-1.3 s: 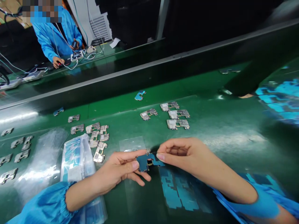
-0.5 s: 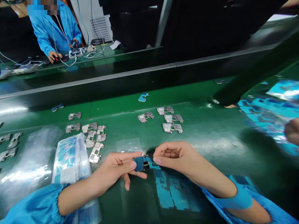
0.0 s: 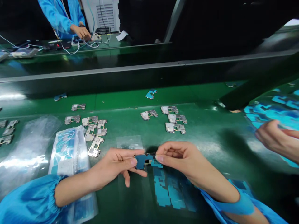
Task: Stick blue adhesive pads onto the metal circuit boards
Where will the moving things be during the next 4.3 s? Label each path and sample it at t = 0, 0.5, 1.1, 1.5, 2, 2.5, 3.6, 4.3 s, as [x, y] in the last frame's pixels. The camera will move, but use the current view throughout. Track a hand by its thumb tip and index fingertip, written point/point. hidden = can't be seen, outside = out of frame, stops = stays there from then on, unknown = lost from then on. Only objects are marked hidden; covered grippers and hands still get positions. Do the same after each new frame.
metal circuit board: [148, 161] [147, 160] [148, 161] [148, 162] [144, 164] [144, 164] [153, 155] [150, 156]
blue adhesive pad: [148, 160] [147, 159] [148, 159] [148, 161] [144, 162] [144, 162] [154, 155] [151, 155]
left hand: [142, 161]/[147, 152] [143, 162]/[148, 154] [142, 160]/[146, 153] [144, 160]/[145, 153] [143, 161]/[144, 153] [139, 160]/[143, 153] [141, 153]/[138, 146] [141, 153]/[137, 148]
right hand: [154, 158]/[157, 159] [153, 157]/[156, 159] [153, 156]/[155, 159] [152, 159]/[155, 160] [153, 163]/[155, 161] [151, 159]/[155, 160] [154, 151]/[153, 154] [150, 150]/[151, 153]

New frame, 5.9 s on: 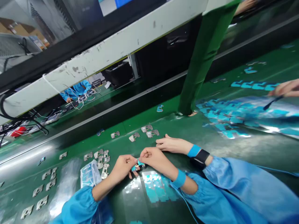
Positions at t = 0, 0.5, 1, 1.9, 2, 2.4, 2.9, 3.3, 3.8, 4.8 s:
metal circuit board: [138, 167] [144, 141] [140, 110] [143, 114] stops
metal circuit board: [115, 134] [115, 134] [117, 136] [121, 138] [122, 157] [132, 200] [129, 201] [125, 180] [132, 145] [134, 148]
blue adhesive pad: [138, 166] [144, 141] [141, 110] [143, 114] stops
blue adhesive pad: hidden hidden hidden hidden hidden hidden hidden [147, 174] [135, 144] [138, 152]
left hand: [141, 158]/[138, 165] [144, 136]/[144, 142] [141, 110]/[140, 111] [120, 141]/[119, 138] [118, 159]/[119, 159] outside/[134, 206] outside/[133, 205] [123, 187]/[125, 183] [136, 149]/[134, 143] [137, 160]/[137, 151]
right hand: [151, 137]/[149, 137] [148, 136]/[146, 139] [156, 132]/[156, 131] [147, 163]/[144, 159] [145, 193]/[138, 190] [147, 222]/[139, 212] outside [149, 180]/[156, 174] [138, 140]/[141, 141] [140, 148]/[144, 151]

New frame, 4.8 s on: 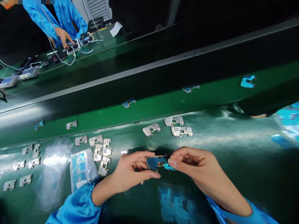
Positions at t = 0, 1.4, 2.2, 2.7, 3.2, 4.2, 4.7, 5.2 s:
metal circuit board: [160, 163] [158, 162] [155, 159] [150, 149] [133, 134] [145, 105] stops
blue adhesive pad: [160, 162] [158, 161] [155, 159] [150, 149] [133, 133] [145, 105] stops
sheet of blue adhesive pads: [178, 205] [178, 205] [178, 205] [178, 205] [178, 205] [220, 222] [198, 213] [180, 205]
clear plastic backing sheet: [138, 191] [138, 191] [138, 191] [138, 191] [138, 191] [138, 191] outside hidden
left hand: [160, 179]/[155, 157] [157, 173]/[155, 155] [156, 169]/[152, 153] [153, 162]/[146, 149] [136, 127]/[134, 133] outside outside [52, 214]/[53, 200]
right hand: [167, 161]/[171, 163] [164, 159]/[167, 162] [162, 155]/[165, 159] [155, 152]/[154, 149] [167, 144]/[163, 138] outside/[217, 214] unknown

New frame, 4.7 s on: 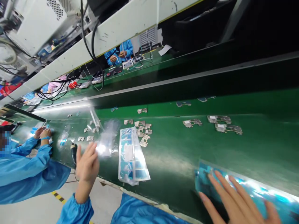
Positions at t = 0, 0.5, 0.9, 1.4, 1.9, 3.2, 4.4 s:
sheet of blue adhesive pads: [242, 192] [220, 184] [206, 178] [211, 178] [209, 190] [218, 218] [205, 167]
left hand: [94, 151]/[96, 152] [105, 158]/[107, 150] [185, 202]/[189, 184] [190, 194]/[183, 172] [189, 209]/[186, 181] [186, 216]/[194, 196] [173, 152]/[165, 127]

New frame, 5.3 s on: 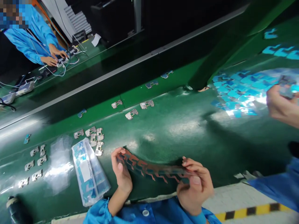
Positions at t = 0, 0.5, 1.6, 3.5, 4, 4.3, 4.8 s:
sheet of blue adhesive pads: [153, 170] [153, 164] [151, 163] hidden hidden hidden [128, 165]
left hand: [120, 165]/[121, 151] [117, 146]/[124, 146] [127, 142]/[125, 142] outside outside unknown
right hand: [192, 174]/[188, 171] [195, 159]/[185, 160] [176, 169]/[182, 151] unknown

